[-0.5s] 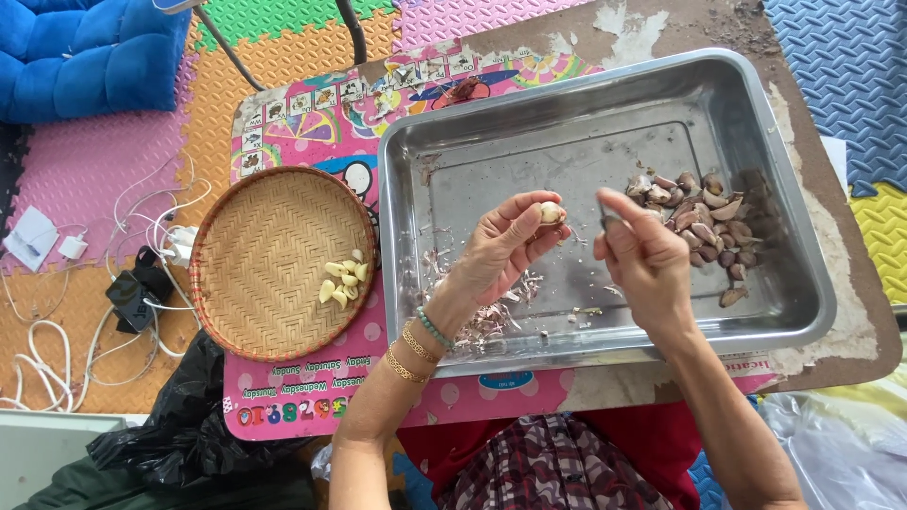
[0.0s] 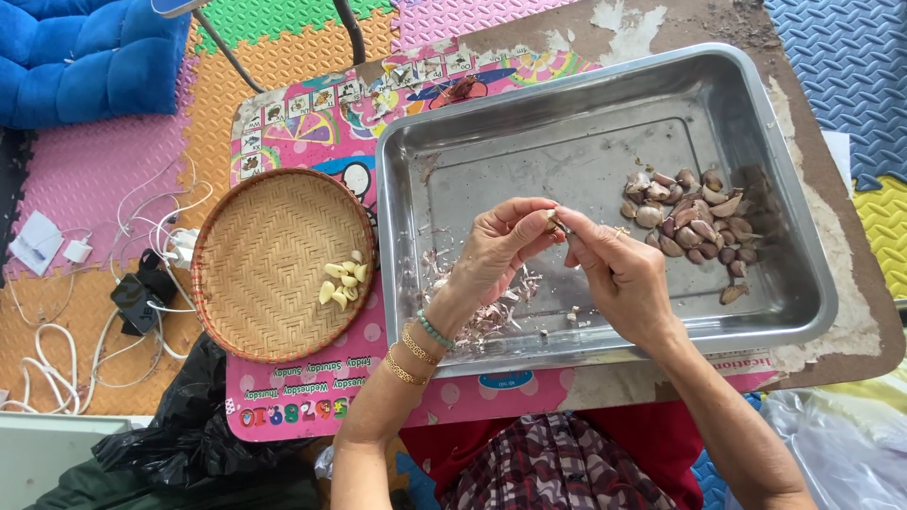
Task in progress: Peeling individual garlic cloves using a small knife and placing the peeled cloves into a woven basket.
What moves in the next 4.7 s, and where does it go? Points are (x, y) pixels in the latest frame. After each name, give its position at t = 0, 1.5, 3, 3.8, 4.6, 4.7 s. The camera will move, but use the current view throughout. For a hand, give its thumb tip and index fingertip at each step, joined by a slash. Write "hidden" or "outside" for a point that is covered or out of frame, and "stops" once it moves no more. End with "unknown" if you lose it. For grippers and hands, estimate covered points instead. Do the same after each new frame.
small knife: (567, 231) (575, 233) (575, 234) (576, 234) (610, 224) (598, 231)
left hand: (541, 214)/(552, 203) (554, 220)/(560, 201) (550, 225)/(556, 201) (555, 228)/(560, 196) stops
right hand: (577, 240)/(557, 211) (584, 227)/(572, 205) (584, 246)/(570, 213) (584, 241)/(566, 215) (619, 228)/(603, 204) (604, 236)/(592, 219)

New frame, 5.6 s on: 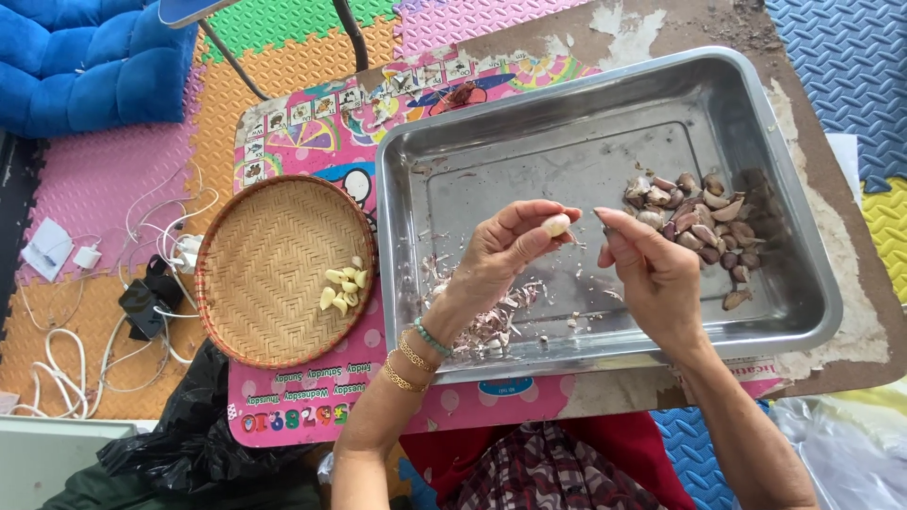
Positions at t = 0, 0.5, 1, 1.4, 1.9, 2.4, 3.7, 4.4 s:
small knife: (607, 232) (580, 242) (574, 240) (578, 242) (576, 245) hidden (581, 247) hidden
left hand: (549, 231)/(560, 205) (558, 236)/(560, 207) (551, 231)/(558, 206) (565, 246)/(562, 207) (566, 247)/(563, 210) stops
right hand: (615, 236)/(598, 213) (589, 251)/(572, 222) (583, 248)/(564, 217) (588, 251)/(570, 222) (585, 253)/(568, 225) (591, 249)/(569, 227) (592, 255)/(574, 231) (604, 261)/(575, 239)

